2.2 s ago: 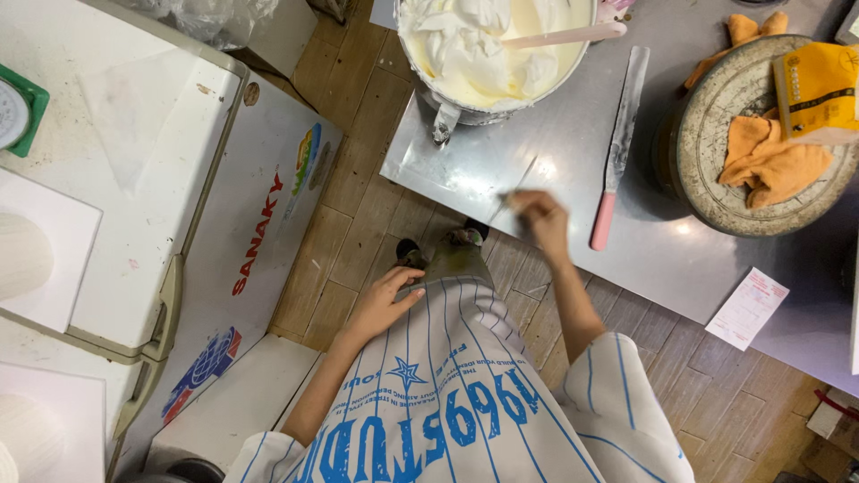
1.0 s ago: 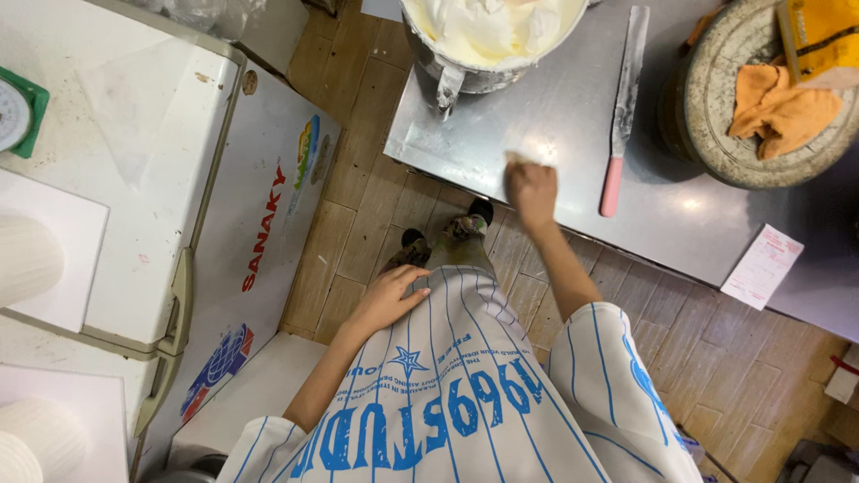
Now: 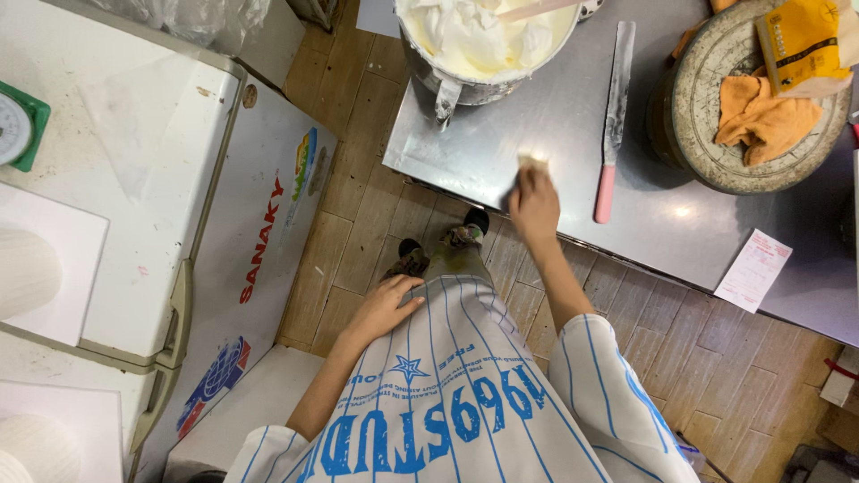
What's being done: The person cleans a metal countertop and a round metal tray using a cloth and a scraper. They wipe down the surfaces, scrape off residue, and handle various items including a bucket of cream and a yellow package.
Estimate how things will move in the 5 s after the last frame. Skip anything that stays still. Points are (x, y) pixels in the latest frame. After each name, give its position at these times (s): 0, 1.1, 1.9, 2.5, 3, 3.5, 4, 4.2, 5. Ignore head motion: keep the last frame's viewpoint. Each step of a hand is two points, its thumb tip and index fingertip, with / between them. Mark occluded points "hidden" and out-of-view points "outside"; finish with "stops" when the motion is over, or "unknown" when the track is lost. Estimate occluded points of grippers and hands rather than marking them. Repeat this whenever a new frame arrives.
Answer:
small crumpled tissue wad: (532, 162) (447, 175) hidden hidden hidden hidden hidden hidden hidden
orange cleaning cloth: (765, 121) (765, 121) (765, 121) (701, 185) (689, 239) (745, 208) (704, 222) (600, 227) (569, 227)
long icing spatula with pink handle: (615, 121) (615, 121) (615, 121) (615, 121) (615, 121) (615, 121) (615, 121) (615, 121) (592, 165)
left hand: (422, 300)/(419, 283) (431, 299)/(428, 281) (441, 282)/(437, 264) (593, 237)/(600, 218) (632, 242)/(657, 213) (639, 237)/(656, 172) (598, 250)/(595, 195) (532, 205)/(556, 189) (498, 213)/(474, 190)
right hand: (517, 189)/(525, 167) (453, 189)/(450, 184) outside (673, 212)/(700, 197) (647, 237)/(642, 202) (715, 202)/(667, 164) (687, 217)/(660, 159) (548, 293)/(554, 215) (587, 230)/(594, 216)

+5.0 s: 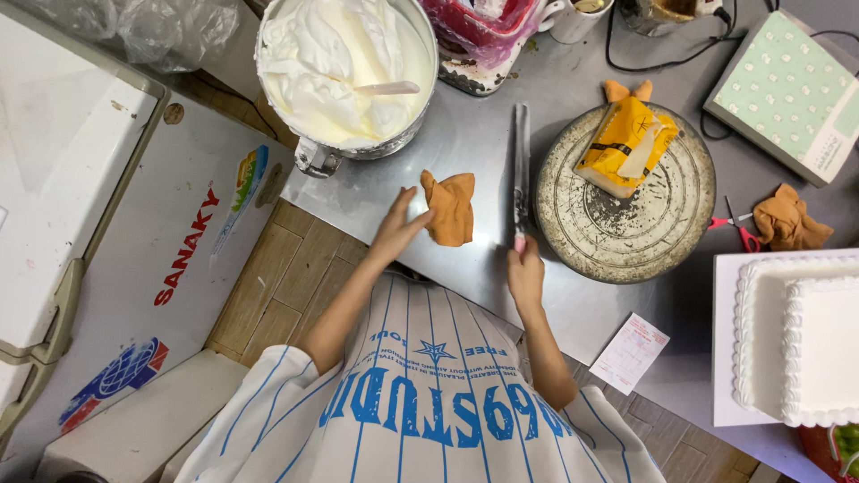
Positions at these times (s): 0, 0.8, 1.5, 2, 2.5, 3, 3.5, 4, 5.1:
long icing spatula with pink handle: (521, 181) (424, 104) (530, 192) (435, 78) (533, 273) (462, 94) (509, 281) (498, 82) (457, 70)
metal mixing bowl of whipped cream: (346, 72) (397, 96) (352, 78) (385, 63) (405, 65) (443, 39) stops
left hand: (428, 213)/(412, 188) (374, 205)/(369, 189) (359, 203)/(344, 176) (337, 117)/(313, 75) (344, 115)/(328, 69) (333, 147)/(303, 105) (313, 205)/(294, 171) (347, 235)/(337, 204) (337, 247)/(330, 217)
right hand: (511, 246)/(520, 234) (450, 194)/(440, 213) (518, 278)/(509, 279) (469, 181)/(472, 158) (538, 351)/(552, 334) (484, 169)/(499, 141) (541, 345)/(540, 339) (495, 168)/(509, 142) (463, 153)/(498, 130)

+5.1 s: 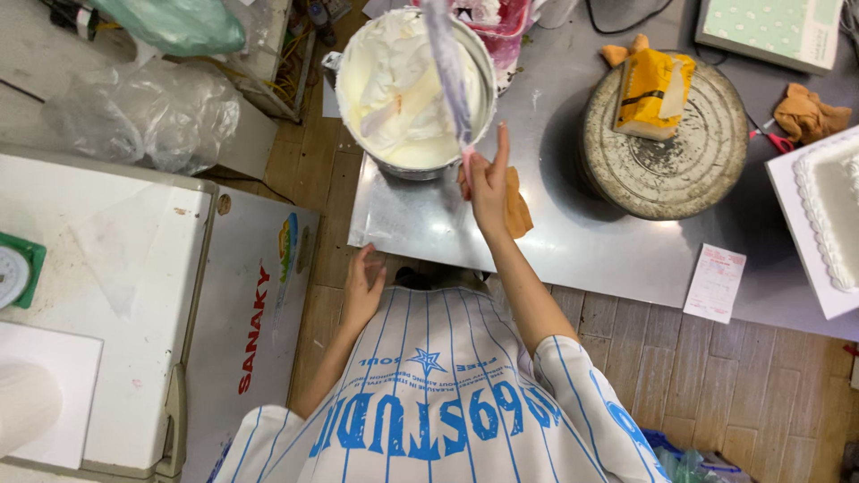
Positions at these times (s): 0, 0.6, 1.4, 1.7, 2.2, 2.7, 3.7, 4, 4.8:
long icing spatula with pink handle: (451, 83) (471, 76) (555, 247) (524, 134) (472, 160) (628, 141) (471, 77) (540, 53) (621, 35)
beige paper tissue sheet: hidden hidden hidden hidden hidden hidden (611, 61) (665, 38) (521, 133)
left hand: (383, 270)/(370, 245) (375, 263)/(362, 238) (391, 262)/(385, 236) (394, 265)/(389, 238) (375, 289)/(367, 267) (486, 271)/(492, 249) (471, 203)/(461, 207) (510, 181)/(500, 185) (555, 170)/(551, 164)
right hand: (476, 156)/(503, 125) (499, 144)/(526, 114) (551, 315)/(569, 297) (499, 226)/(493, 222) (489, 244)/(479, 236) (520, 248)/(521, 240) (605, 68)/(647, 53) (721, 28)/(715, 38) (549, 149)/(529, 127)

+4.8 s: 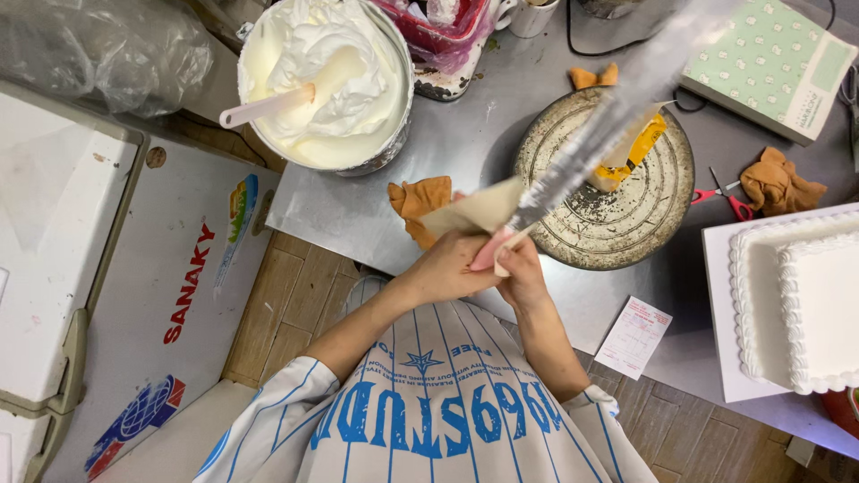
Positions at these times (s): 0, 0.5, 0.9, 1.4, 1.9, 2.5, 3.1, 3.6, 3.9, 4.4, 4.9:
long icing spatula with pink handle: (604, 134) (678, 159) (525, 155) (549, 119) (594, 123) (533, 113) (576, 131) (585, 210) (595, 178) (531, 114) (586, 144)
beige paper tissue sheet: (476, 212) (494, 234) (528, 245) (494, 228) (483, 235) (508, 177) (528, 201) (762, 134) (780, 137) (513, 209) (590, 186)
left hand: (506, 266)/(504, 255) (502, 265)/(498, 232) (477, 273)/(470, 269) (484, 258)/(486, 244) (471, 250)/(463, 235) (468, 244)/(462, 238) (466, 256)/(459, 248) (475, 293)/(466, 286) (477, 300)/(469, 292) (461, 254)/(456, 251) (469, 278)/(467, 270)
right hand: (504, 240)/(487, 206) (516, 233)/(478, 231) (543, 264)/(535, 258) (519, 234)/(509, 183) (488, 221)/(518, 172) (491, 203)/(489, 184) (482, 208)/(491, 187) (713, 116)/(738, 101) (693, 123)/(702, 113) (499, 249)/(495, 198) (572, 181)/(575, 172)

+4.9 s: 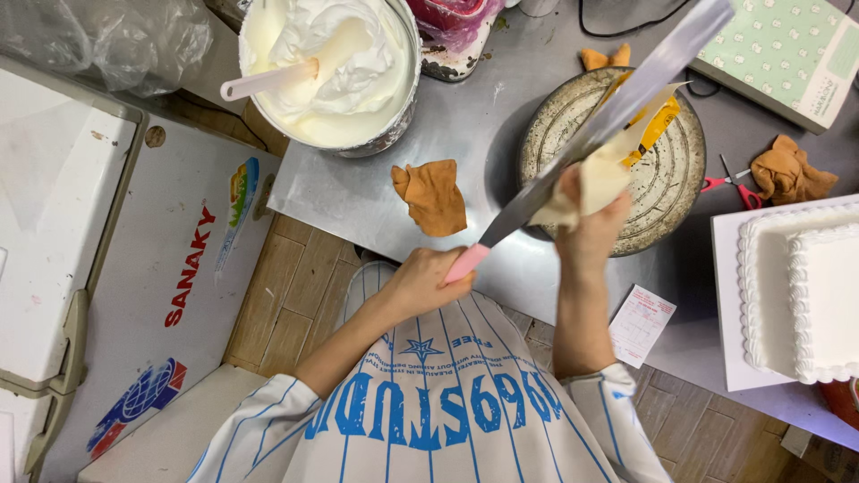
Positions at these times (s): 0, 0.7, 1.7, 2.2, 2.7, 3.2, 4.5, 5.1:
orange cleaning cloth: (431, 196) (431, 196) (431, 196) (431, 196) (431, 196) (431, 196) (431, 196) (526, 199)
long icing spatula with pink handle: (591, 138) (594, 121) (586, 191) (561, 126) (552, 147) (521, 182) (732, 179) (737, 202)
beige paper tissue sheet: (595, 181) (589, 165) outside (511, 199) (565, 116) (714, 61) hidden hidden
left hand: (470, 276)/(468, 267) (455, 227)/(458, 226) (454, 280)/(446, 265) (460, 248)/(452, 229) (464, 263)/(454, 237) (444, 279)/(436, 259) (526, 312)/(532, 279) (511, 247)/(505, 209)
right hand: (576, 177)/(579, 167) (564, 167)/(573, 152) outside (520, 204)/(510, 193) (568, 130)/(573, 112) (708, 73)/(746, 52) (629, 262)/(622, 264) (651, 269)/(713, 269)

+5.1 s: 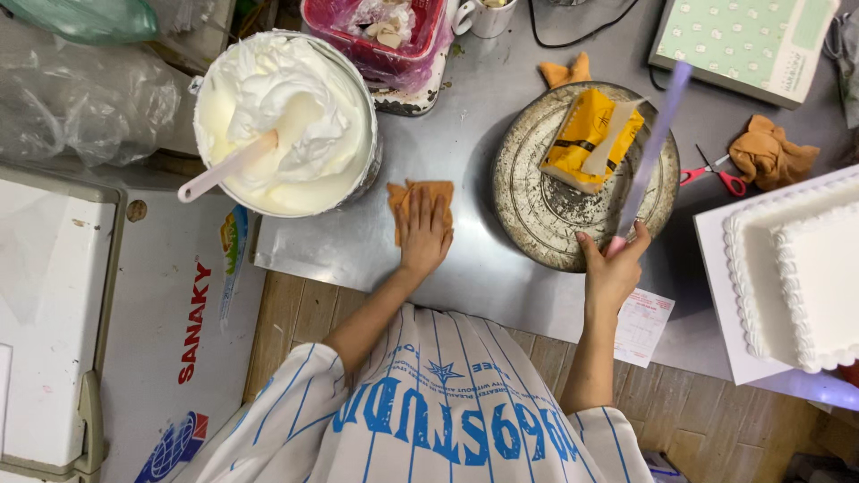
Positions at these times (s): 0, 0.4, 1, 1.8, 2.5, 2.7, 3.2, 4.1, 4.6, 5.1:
orange cleaning cloth: (420, 205) (478, 56) (458, 208) (621, 222) (621, 222) (621, 222) hidden hidden hidden hidden
long icing spatula with pink handle: (651, 158) (642, 154) (640, 129) (635, 170) (567, 158) (452, 144) hidden hidden hidden hidden
round metal cake turntable: (585, 177) (585, 177) (585, 177) (574, 138) (453, 208) (361, 195) (361, 195) (361, 195) (361, 195) hidden
yellow tissue pack: (592, 140) (592, 140) (592, 140) (576, 99) (437, 179) (333, 168) (333, 168) (333, 168) (333, 168) hidden
round white cake on square board: hidden hidden hidden hidden hidden hidden hidden outside (21, 445) (47, 454)
left hand: (451, 231)/(437, 195) (485, 113)/(481, 77) (444, 248)/(445, 227) (511, 199)/(505, 186) (394, 281)/(380, 258) (290, 315)/(279, 296) (240, 451)/(239, 438) outside (59, 482)/(63, 471) outside/(78, 479)
right hand: (582, 235)/(640, 226) (578, 241)/(635, 229) (589, 224)/(641, 208) (603, 253)/(644, 240) (564, 218)/(591, 197) (455, 218)/(465, 191) (171, 456)/(151, 473) (46, 387)/(42, 372) (42, 402)/(51, 393) outside

